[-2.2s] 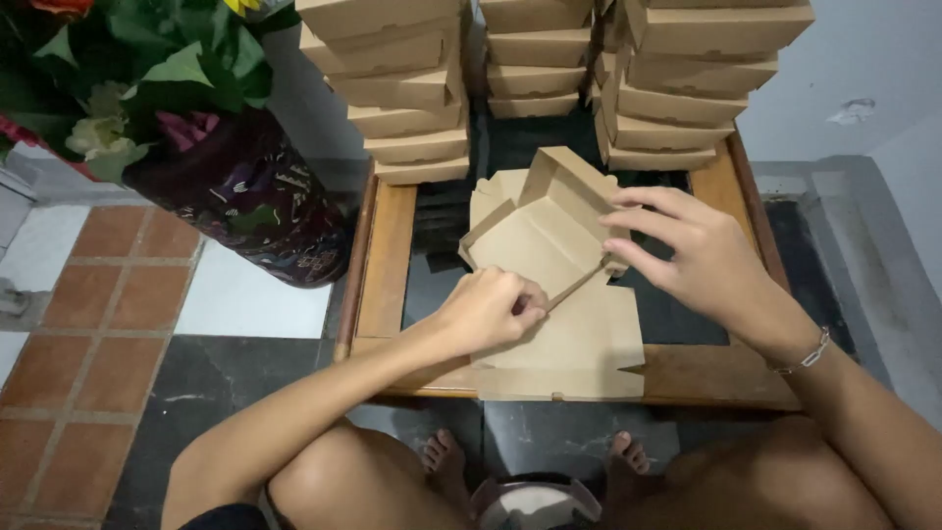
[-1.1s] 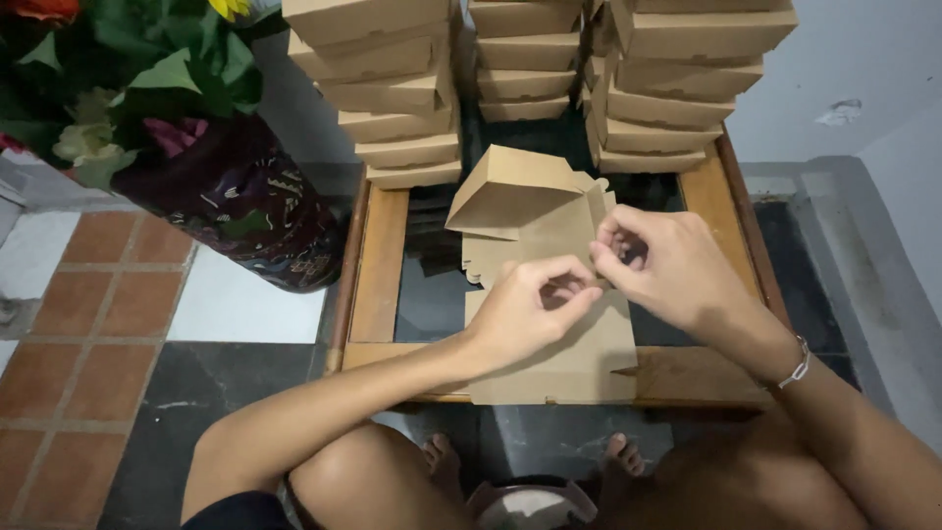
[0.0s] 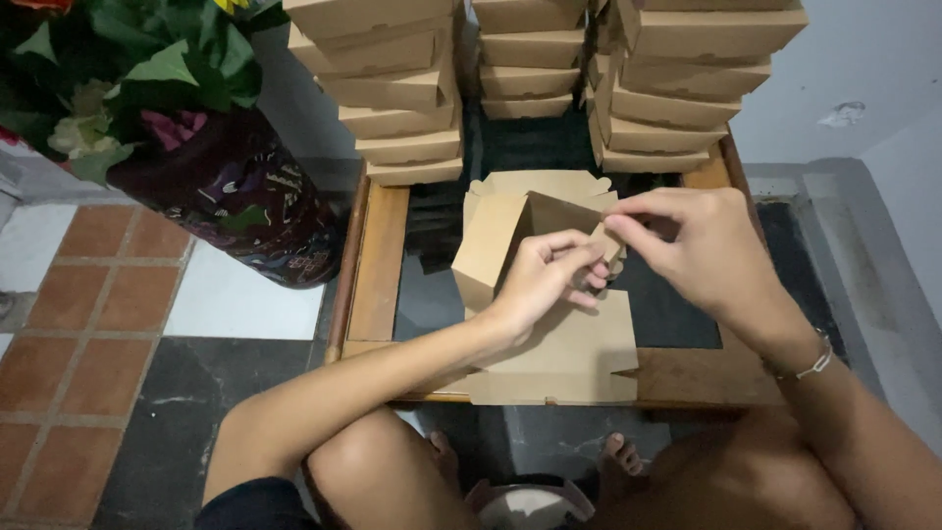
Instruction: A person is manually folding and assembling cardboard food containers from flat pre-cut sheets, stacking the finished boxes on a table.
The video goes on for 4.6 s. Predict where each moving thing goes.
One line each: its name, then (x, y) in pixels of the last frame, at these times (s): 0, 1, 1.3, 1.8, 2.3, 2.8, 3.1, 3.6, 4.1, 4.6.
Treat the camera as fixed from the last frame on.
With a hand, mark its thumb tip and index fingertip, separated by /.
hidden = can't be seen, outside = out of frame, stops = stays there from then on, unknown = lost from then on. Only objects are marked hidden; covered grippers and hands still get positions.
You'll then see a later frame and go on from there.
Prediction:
left hand: (601, 246)/(610, 261) (611, 246)/(617, 235) (605, 244)/(614, 236) (606, 249)/(610, 238) stops
right hand: (609, 222)/(606, 215) (619, 221)/(615, 222) (620, 215)/(612, 224) (617, 221)/(608, 223) (623, 230)/(607, 230) (619, 227)/(606, 229) (622, 227)/(608, 231) (620, 232)/(607, 239) (611, 236)/(603, 237) (599, 234)/(600, 234)

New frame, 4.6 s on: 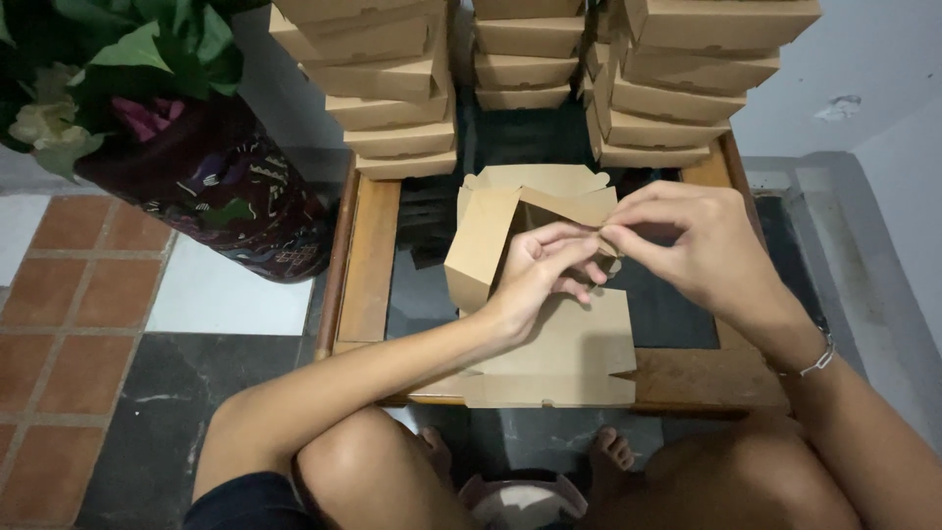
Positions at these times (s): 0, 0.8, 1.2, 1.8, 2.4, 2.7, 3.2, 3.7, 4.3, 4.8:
brown cardboard food box: (520, 243) (519, 240) (514, 248) (512, 247) (515, 243) (515, 241) (517, 239) (516, 235) (509, 230) (505, 229)
left hand: (598, 243)/(607, 240) (588, 241)/(601, 245) (601, 256)/(605, 242) (596, 253)/(602, 239) (591, 249)/(594, 244) (591, 246)/(595, 242) (582, 246)/(596, 254) (586, 237)/(597, 250) (583, 232)/(584, 251) (579, 228)/(575, 249)
right hand: (601, 233)/(602, 233) (602, 241)/(599, 234) (602, 242)/(600, 240) (601, 258)/(596, 249) (595, 262)/(596, 252) (592, 267)/(597, 249) (592, 266)/(599, 257) (592, 256)/(596, 253) (579, 261)/(589, 254) (577, 266)/(587, 237)

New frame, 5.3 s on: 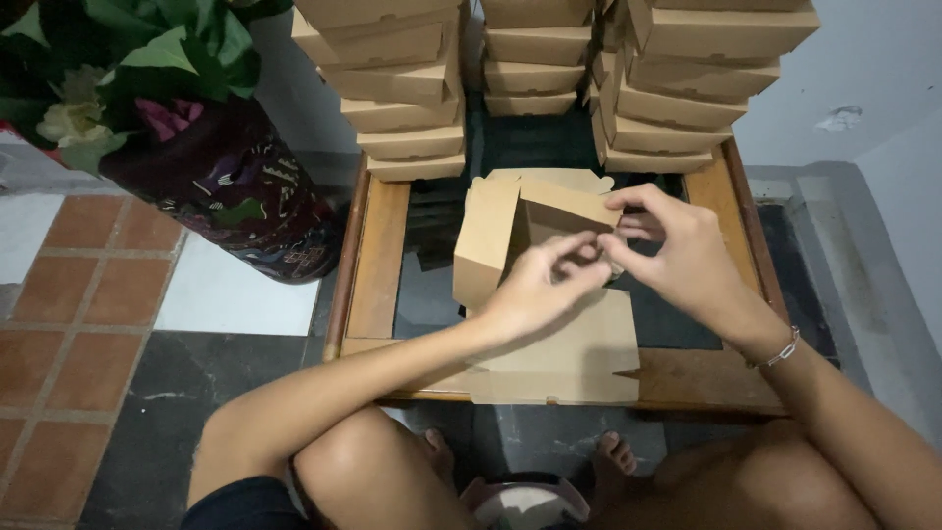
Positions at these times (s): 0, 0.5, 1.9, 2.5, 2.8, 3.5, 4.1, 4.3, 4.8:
brown cardboard food box: (530, 233) (559, 219) (573, 257) (595, 248) (599, 246) (592, 257) (585, 258) (568, 225) (567, 234)
left hand: (610, 272)/(594, 241) (571, 357)/(605, 296) (544, 312)/(534, 199) (531, 293)/(525, 197) (532, 298)/(522, 202) (579, 328)/(567, 238) (583, 334)/(570, 242) (578, 301)/(545, 209) (544, 232)/(479, 164)
right hand: (603, 236)/(607, 205) (648, 202)/(652, 179) (611, 331)/(612, 165) (632, 317)/(638, 150) (644, 295)/(658, 147) (613, 379)/(612, 176) (592, 374)/(597, 180) (578, 305)/(593, 182) (593, 241)/(618, 155)

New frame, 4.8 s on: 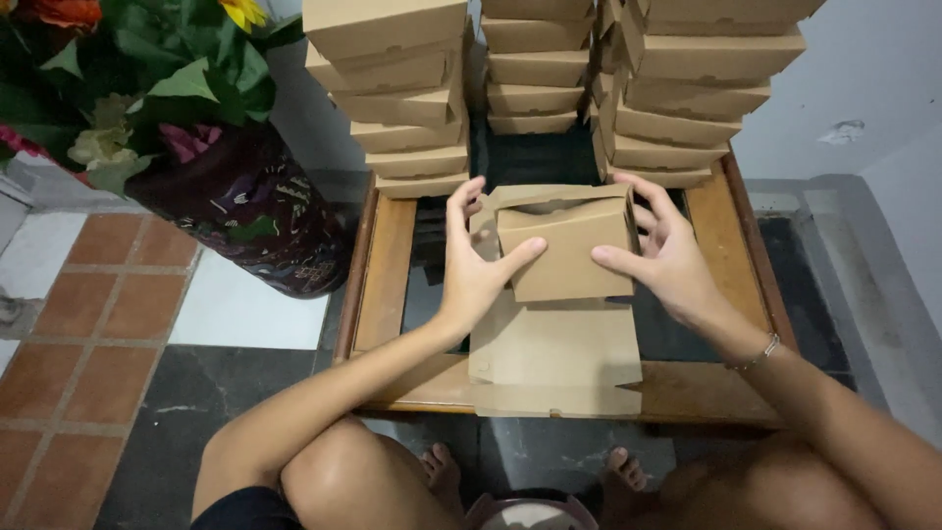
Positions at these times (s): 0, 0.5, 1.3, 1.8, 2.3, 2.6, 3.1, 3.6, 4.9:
brown cardboard food box: (567, 247) (569, 247) (553, 236) (553, 243) (547, 246) (548, 246) (568, 242) outside outside
left hand: (544, 245)/(481, 181) (547, 250)/(503, 183) (558, 267)/(539, 217) (555, 292)/(534, 221) (549, 292)/(540, 225) (530, 297)/(535, 227) (497, 328)/(508, 206) (512, 284)/(517, 229) (504, 251)/(511, 230)
right hand: (592, 254)/(616, 171) (604, 250)/(612, 189) (581, 272)/(576, 224) (569, 287)/(567, 254) (560, 294)/(542, 250) (567, 302)/(571, 238) (590, 302)/(586, 222) (778, 85)/outside (596, 206)/(589, 185)

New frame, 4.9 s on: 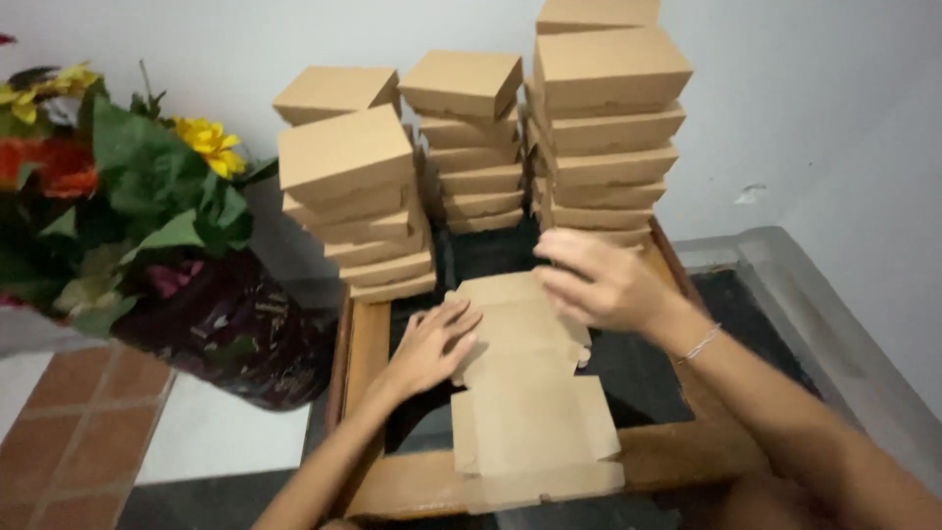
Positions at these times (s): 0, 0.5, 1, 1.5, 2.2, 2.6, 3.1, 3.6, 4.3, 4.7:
left hand: (475, 338)/(480, 317) (513, 308)/(504, 275) (505, 291)/(508, 273) (502, 295)/(505, 274) (504, 297)/(505, 272) (504, 300)/(504, 273) (504, 302)/(498, 274) (505, 300)/(497, 274) (507, 292)/(498, 289) (496, 288)/(502, 285)
right hand: (544, 292)/(535, 275) (513, 342)/(513, 295) (511, 299)/(510, 274) (515, 300)/(512, 274) (520, 297)/(513, 269) (519, 298)/(514, 270) (522, 292)/(523, 271) (539, 294)/(541, 257) (549, 289)/(557, 282) (542, 301)/(532, 271)

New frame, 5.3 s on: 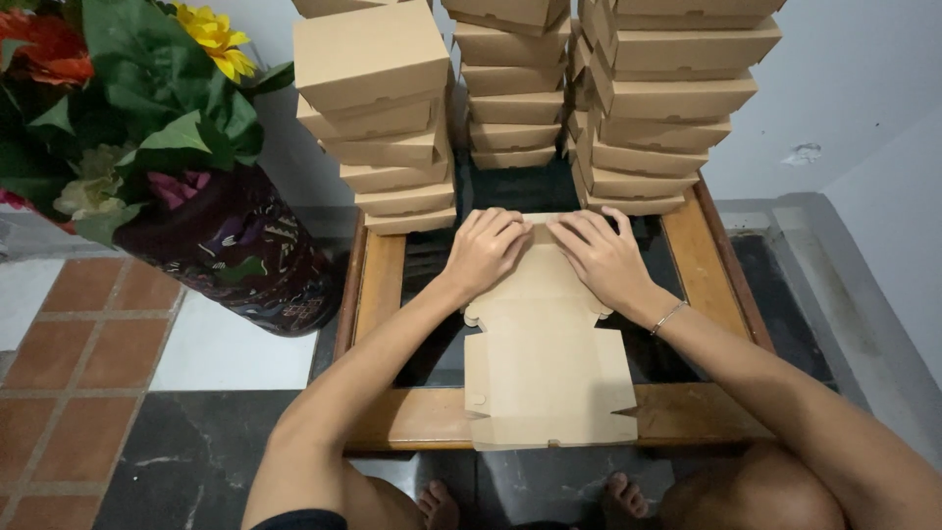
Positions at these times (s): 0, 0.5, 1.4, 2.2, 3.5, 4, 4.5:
left hand: (528, 233)/(528, 233) (531, 239)/(518, 251) (526, 267)/(533, 258) (608, 308)/(573, 249) (529, 301)/(501, 229) (537, 288)/(494, 232) (647, 276)/(607, 221)
right hand: (559, 247)/(551, 228) (555, 247)/(556, 249) (560, 258)/(552, 253) (571, 276)/(569, 270) (481, 283)/(496, 259) (572, 277)/(576, 246) (581, 282)/(579, 240)

